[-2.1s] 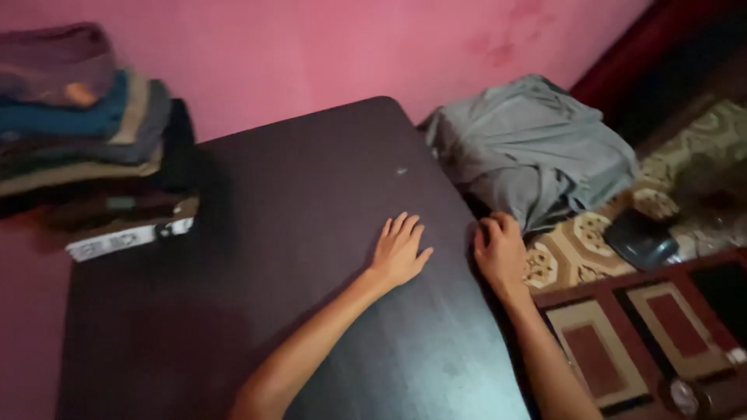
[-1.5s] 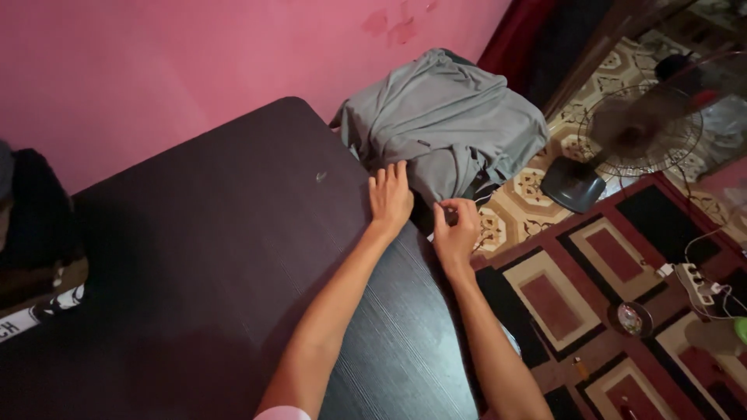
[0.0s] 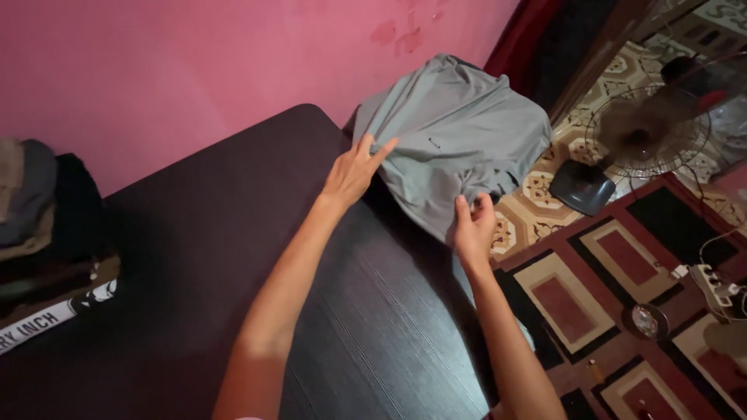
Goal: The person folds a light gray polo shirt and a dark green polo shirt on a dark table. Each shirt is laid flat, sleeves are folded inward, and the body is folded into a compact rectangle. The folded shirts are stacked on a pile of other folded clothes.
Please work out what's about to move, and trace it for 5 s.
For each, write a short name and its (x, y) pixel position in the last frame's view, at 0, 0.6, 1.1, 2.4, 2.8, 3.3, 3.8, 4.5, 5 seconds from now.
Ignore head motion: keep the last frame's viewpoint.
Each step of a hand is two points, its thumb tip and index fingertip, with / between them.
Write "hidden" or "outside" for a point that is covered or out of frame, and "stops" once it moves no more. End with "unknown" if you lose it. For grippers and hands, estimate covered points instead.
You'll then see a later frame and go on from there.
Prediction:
light gray polo shirt: (449, 142) (424, 162) (391, 181) (318, 263) (276, 289) (269, 302) (282, 304) (268, 336) (271, 322)
left hand: (373, 161)/(391, 144) (325, 190)/(343, 178) (269, 222)/(283, 204) (161, 357)/(184, 325) (117, 418)/(132, 367) (311, 408)/(304, 374) (298, 410)/(298, 399) (194, 389)/(187, 368) (289, 416)/(291, 401)
right hand: (463, 201)/(467, 199) (425, 239)/(430, 239) (386, 278)/(389, 276) (376, 293)/(375, 281) (341, 369)/(335, 348) (331, 254)/(323, 247) (357, 237)/(342, 224) (372, 383)/(373, 386) (309, 285)/(319, 267)

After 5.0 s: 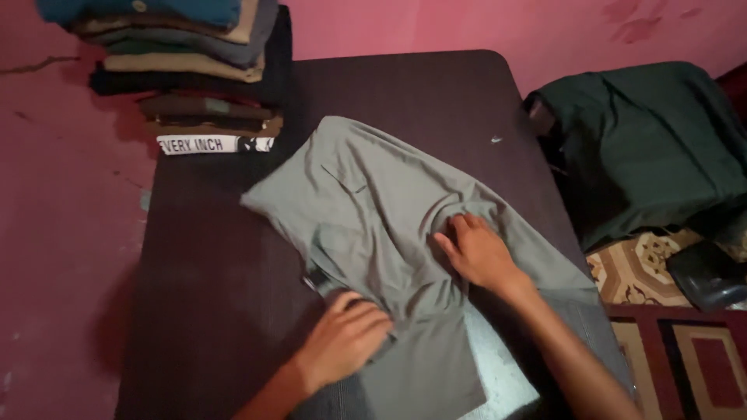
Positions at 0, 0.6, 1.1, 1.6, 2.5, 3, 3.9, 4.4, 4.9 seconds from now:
light gray polo shirt: (403, 251) (375, 293) (380, 315) (402, 293) (421, 239) (419, 222) (387, 190) (390, 240) (391, 251)
left hand: (383, 336)/(389, 326) (451, 281)/(461, 276) (404, 211)/(406, 192) (320, 207)/(323, 193) (270, 124)/(260, 122) (242, 164)/(229, 149) (235, 285)/(236, 260) (262, 383)/(250, 379) (294, 270)/(276, 233)
right hand: (440, 239)/(452, 228) (404, 255)/(389, 248) (430, 295)/(428, 250) (483, 253)/(477, 236) (491, 212)/(505, 201) (508, 164)/(513, 130) (546, 258)/(527, 240) (530, 354)/(544, 334) (485, 248)/(487, 213)

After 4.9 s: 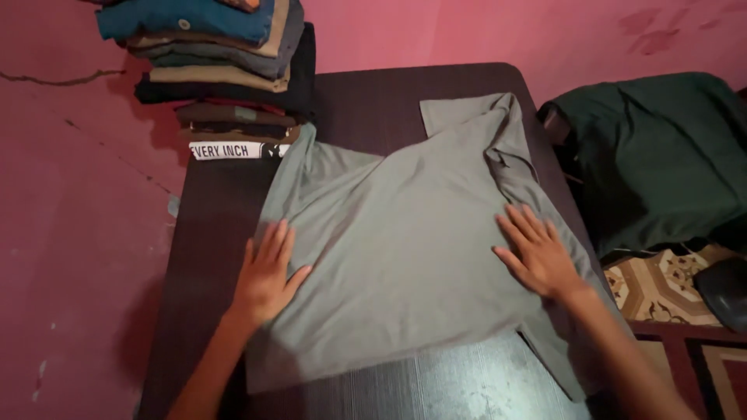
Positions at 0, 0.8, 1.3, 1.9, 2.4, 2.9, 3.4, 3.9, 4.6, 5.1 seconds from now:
light gray polo shirt: (403, 251) (398, 286) (398, 282) (389, 273) (389, 262) (393, 257) (384, 257) (376, 264) (379, 265) (378, 270)
left hand: (308, 267)/(291, 231) (290, 206)/(287, 182) (249, 199)/(231, 173) (252, 193)/(227, 169) (246, 191)/(219, 170) (252, 187)/(227, 163) (252, 188)/(226, 165) (314, 174)/(315, 163) (402, 157)/(391, 140) (388, 150)/(381, 132)
right hand: (498, 251)/(500, 216) (482, 218)/(490, 184) (496, 209)/(506, 205) (451, 145)/(462, 131) (450, 114)/(461, 100) (445, 104)/(461, 81) (460, 100)/(458, 95) (481, 159)/(487, 151) (480, 146)/(480, 130) (468, 133)/(472, 113)

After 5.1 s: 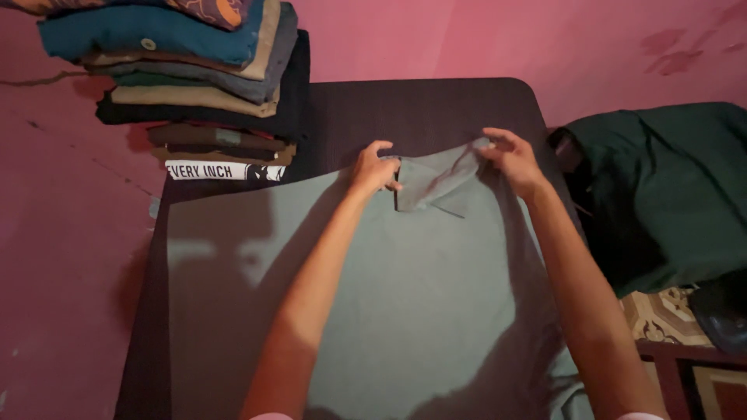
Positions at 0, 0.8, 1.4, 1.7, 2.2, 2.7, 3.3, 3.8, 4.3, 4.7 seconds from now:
light gray polo shirt: (376, 297) (378, 295) (378, 294) (381, 293) (377, 287) (374, 274) (372, 272) (370, 264) (365, 252) (371, 263)
left hand: (392, 167)/(385, 146) (402, 157)/(404, 150) (386, 169)/(381, 148) (236, 189)/(239, 187) (178, 183)/(175, 180) (209, 188)/(195, 191) (265, 273)/(242, 237) (262, 267)/(238, 235) (378, 349)/(376, 346) outside
right hand: (481, 152)/(486, 130) (495, 183)/(489, 161) (497, 148)/(508, 132) (465, 142)/(462, 127) (485, 144)/(480, 135) (459, 179)/(460, 149) (495, 272)/(499, 234) (503, 253)/(507, 232) (576, 306)/(583, 290) (566, 318)/(572, 307)

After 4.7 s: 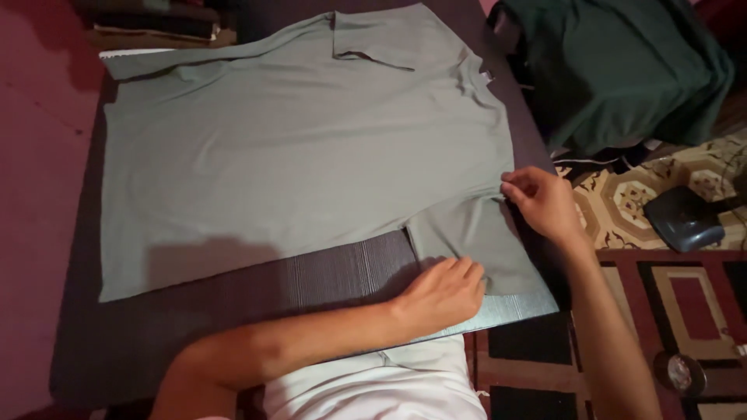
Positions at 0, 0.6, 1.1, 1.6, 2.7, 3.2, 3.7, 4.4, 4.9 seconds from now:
light gray polo shirt: (321, 146) (325, 140) (322, 139) (327, 166) (346, 192) (340, 196) (343, 198) (346, 205) (348, 205)
left hand: (474, 286)/(466, 289) (398, 125)/(396, 135) (397, 198)/(353, 165) (412, 286)/(387, 224) (221, 158)/(197, 129) (190, 138)/(156, 119) (189, 111)/(172, 90) (152, 85)/(155, 72) (135, 76)/(137, 67)
right hand: (501, 190)/(506, 181) (518, 216)/(505, 191) (505, 182)/(510, 165) (522, 216)/(518, 207) (461, 132)/(460, 109) (465, 114)/(464, 109) (444, 82)/(440, 65) (456, 57)/(454, 48) (482, 52)/(479, 47)

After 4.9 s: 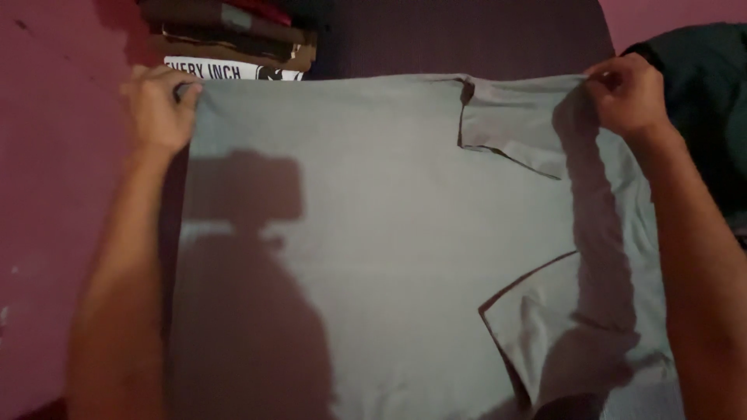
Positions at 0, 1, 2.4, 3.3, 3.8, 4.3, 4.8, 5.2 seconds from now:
light gray polo shirt: (409, 251) (415, 287) (415, 280) (414, 293) (410, 219) (400, 199) stops
left hand: (195, 90)/(198, 80) (172, 211)/(175, 211) (358, 217)/(342, 168) (309, 269)/(273, 224) (303, 199)/(274, 156) (297, 179)/(267, 138) (272, 276)/(255, 225) (228, 342)/(227, 314)
right hand: (595, 85)/(592, 78) (628, 225)/(626, 209) (488, 208)/(503, 161) (536, 279)/(549, 226) (514, 209)/(528, 165) (511, 190)/(525, 146) (556, 285)/(556, 232) (602, 305)/(595, 267)

